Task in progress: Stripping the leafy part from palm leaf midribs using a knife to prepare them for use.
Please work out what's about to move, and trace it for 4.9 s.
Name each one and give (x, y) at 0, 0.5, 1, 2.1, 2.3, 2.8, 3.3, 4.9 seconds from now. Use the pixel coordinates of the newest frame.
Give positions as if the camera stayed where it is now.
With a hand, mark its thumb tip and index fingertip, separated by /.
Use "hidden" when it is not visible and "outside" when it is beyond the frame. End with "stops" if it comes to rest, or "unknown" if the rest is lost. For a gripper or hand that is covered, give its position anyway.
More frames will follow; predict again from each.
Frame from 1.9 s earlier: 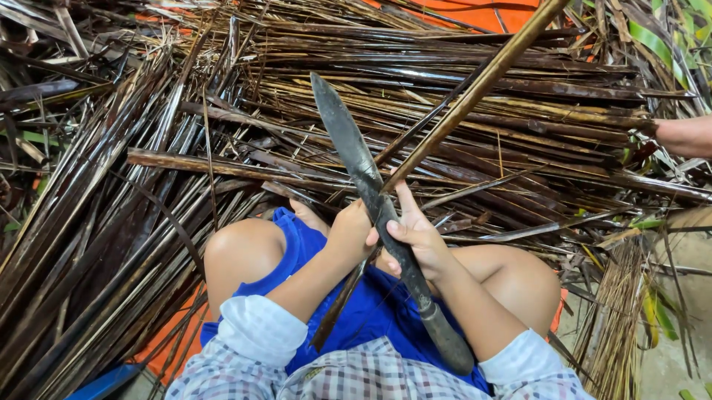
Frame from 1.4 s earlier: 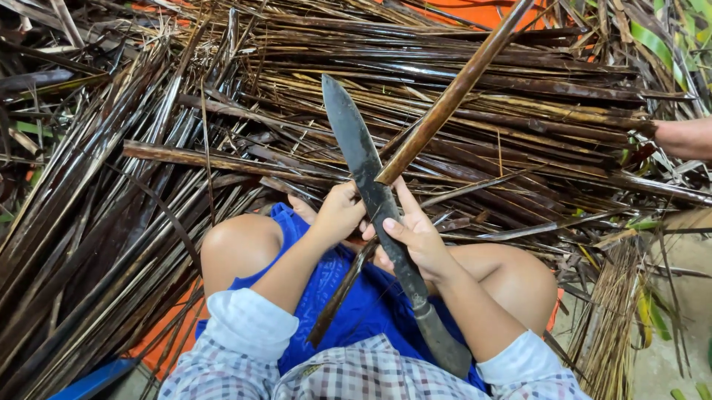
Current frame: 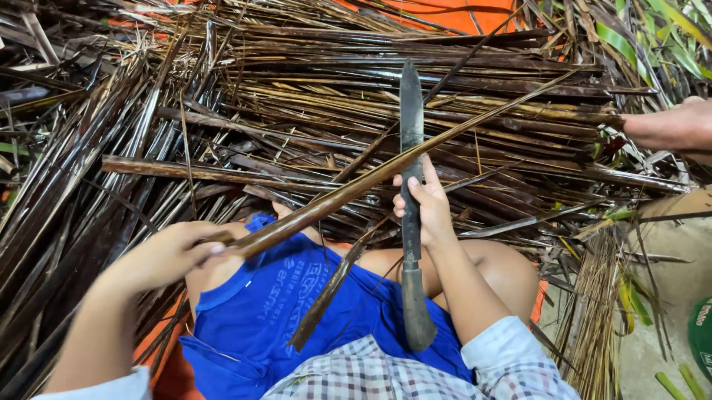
large dark knife: (412, 206) (435, 200) (495, 187) (369, 226) (370, 226) (368, 229) (393, 215) (447, 192)
golden-brown palm leaflet with thin midrib: (389, 169) (314, 192) (393, 190) (479, 146) (478, 149) (507, 130) (456, 149) (349, 183)
left hand: (221, 248)/(237, 246) (47, 237)/(62, 225) (43, 226)/(45, 203) (348, 219)/(360, 202) (352, 221)/(356, 219) (350, 221)/(350, 229) (330, 237)/(342, 216) (123, 258)/(123, 244)
right hand: (410, 179)/(422, 150) (440, 170)/(449, 148) (506, 165)/(552, 160) (384, 258)/(381, 189) (384, 257)/(380, 192) (379, 254)/(382, 190) (398, 235)/(400, 178) (447, 186)/(456, 147)

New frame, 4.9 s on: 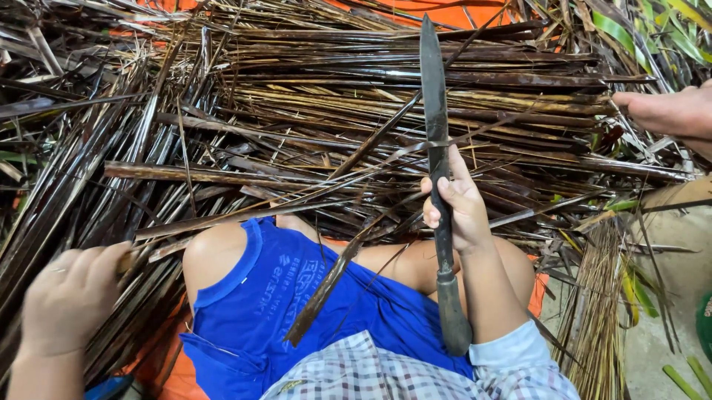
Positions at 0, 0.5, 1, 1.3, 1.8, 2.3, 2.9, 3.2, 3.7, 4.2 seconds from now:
large dark knife: (441, 187) (450, 187) (462, 180) (437, 179) (357, 217) (368, 214) (394, 195) (395, 195) (389, 199) (379, 204)
golden-brown palm leaflet with thin midrib: (345, 181) (333, 163) (321, 144) (313, 133) (433, 115) (440, 126) (431, 158) (431, 159) (408, 168) (400, 179)
right hand: (440, 181)/(449, 142) (449, 177)/(460, 140) (461, 173)/(485, 137) (436, 193)/(462, 147) (369, 240)/(380, 180) (375, 235)/(383, 176) (400, 225)/(410, 168) (400, 226)/(412, 170) (394, 235)/(407, 174) (389, 243)/(397, 179)

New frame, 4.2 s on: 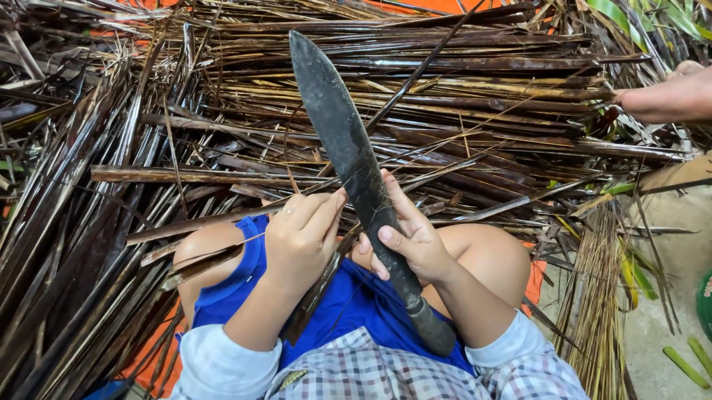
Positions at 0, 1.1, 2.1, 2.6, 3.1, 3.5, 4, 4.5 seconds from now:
large dark knife: (369, 196) (394, 179) (419, 168) (436, 165) (448, 162) stops
golden-brown palm leaflet with thin midrib: (389, 169) (360, 194) (327, 213) (304, 221) (285, 231) (270, 238) (256, 237) (245, 243)
left hand: (339, 201)/(344, 196) (305, 220)/(311, 220) (258, 242)/(265, 233) (226, 252)/(242, 244) (211, 261)/(228, 253) (200, 273)/(208, 262) (176, 278)/(185, 268) (156, 288)/(166, 277)
right hand: (380, 234)/(386, 169) (401, 221)/(412, 162) (425, 210)/(438, 152) (437, 206)/(453, 149) (447, 201)/(466, 146) (448, 198)/(468, 144) (449, 193)/(470, 141) (446, 191)/(467, 140)

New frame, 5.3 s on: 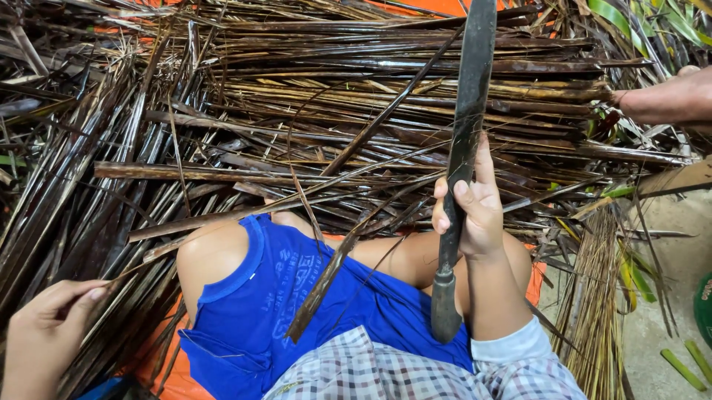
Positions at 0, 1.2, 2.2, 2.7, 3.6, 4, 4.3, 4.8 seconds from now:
large dark knife: (462, 162) (399, 182) (388, 201) (382, 201) (432, 170) (343, 210) (348, 208) (433, 173)
golden-brown palm leaflet with thin midrib: (228, 222) (294, 148) (364, 182) (328, 200) (279, 208) (305, 212) (310, 210) (278, 221)
left hand: (100, 292)/(109, 285) (260, 182)/(258, 177) (367, 184)/(371, 192) (354, 193)/(362, 189) (264, 204)/(275, 204) (314, 207)/(317, 205) (315, 204)/(321, 203) (279, 222)/(285, 222)
right hand: (458, 185)/(483, 137) (405, 216)/(400, 170) (392, 221)/(399, 162) (387, 226)/(392, 171) (429, 184)/(425, 179) (358, 239)/(346, 224) (361, 238)/(348, 222) (432, 182)/(426, 170)

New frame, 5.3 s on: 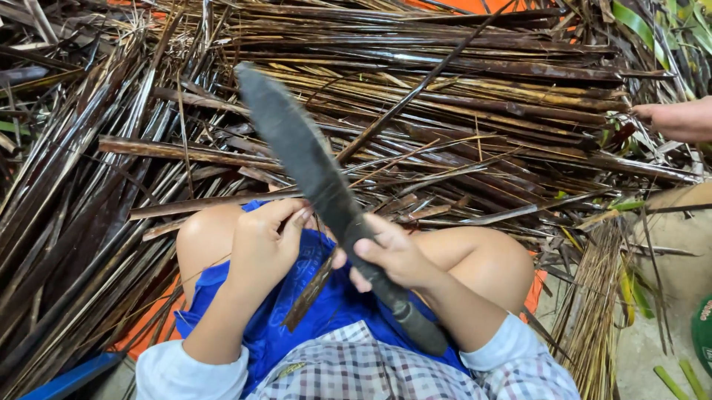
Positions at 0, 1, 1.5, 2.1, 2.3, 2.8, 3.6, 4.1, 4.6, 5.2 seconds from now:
large dark knife: (337, 209) (393, 243) (377, 250) stops
golden-brown palm leaflet with thin midrib: (306, 206) (247, 222) (240, 233) (560, 277) (602, 338) (590, 361) hidden hidden hidden hidden
dark brown palm leaflet: hidden hidden hidden hidden hidden hidden hidden hidden (456, 134) (446, 117)
left hand: (304, 210)/(314, 213) (275, 217)/(277, 220) (300, 220)/(302, 224) (310, 190)/(320, 182) (262, 175)/(278, 161) (333, 176)/(313, 192) (313, 155)/(317, 128) (317, 158)/(322, 131) (317, 159)/(323, 134) (338, 152)/(336, 119)
right hand: (357, 243)/(344, 230) (379, 212)/(373, 206) (409, 193)/(409, 187) (558, 239)/(549, 225) (627, 319)/(622, 312) (592, 394)/(594, 391) (471, 148)/(478, 131) (483, 143)/(483, 138) (488, 145)/(488, 135) (468, 127)/(460, 120)

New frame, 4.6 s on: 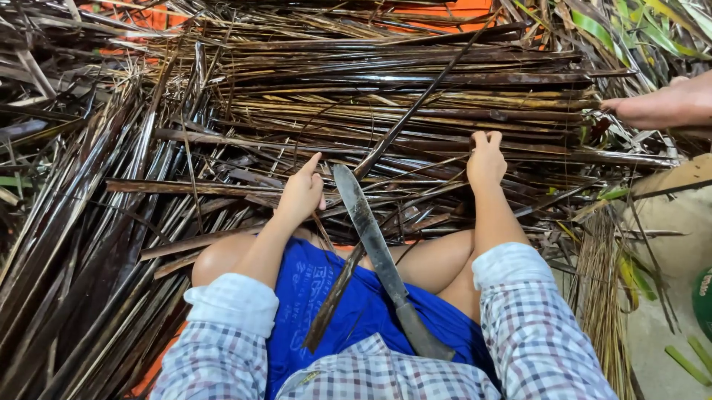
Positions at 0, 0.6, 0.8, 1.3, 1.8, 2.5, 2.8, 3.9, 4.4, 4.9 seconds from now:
large dark knife: (382, 261) (382, 261) (382, 261) (382, 261) (382, 261) (382, 261) (385, 262) (354, 250) (361, 243) (368, 233)
dark brown palm leaflet: (445, 144) (435, 130) (417, 148) (485, 126) (359, 66) (321, 53) (280, 61) (415, 81) (433, 86) (480, 98)
left hand: (319, 181)/(322, 157) (338, 172)/(334, 142) (352, 179)/(330, 142) (301, 180)/(303, 175) (307, 173)/(309, 170) (301, 163)/(302, 146) (297, 160)/(295, 146) (324, 189)/(331, 174) (334, 195)/(340, 183) (351, 207)/(354, 198)
right hand: (476, 151)/(474, 142) (456, 137)/(448, 131) (411, 162)/(397, 154) (457, 137)/(444, 132) (470, 138)/(507, 104) (371, 199)/(371, 205) (363, 224)/(360, 214) (355, 258)/(336, 230) (361, 241)/(348, 229) (366, 228)/(356, 219)

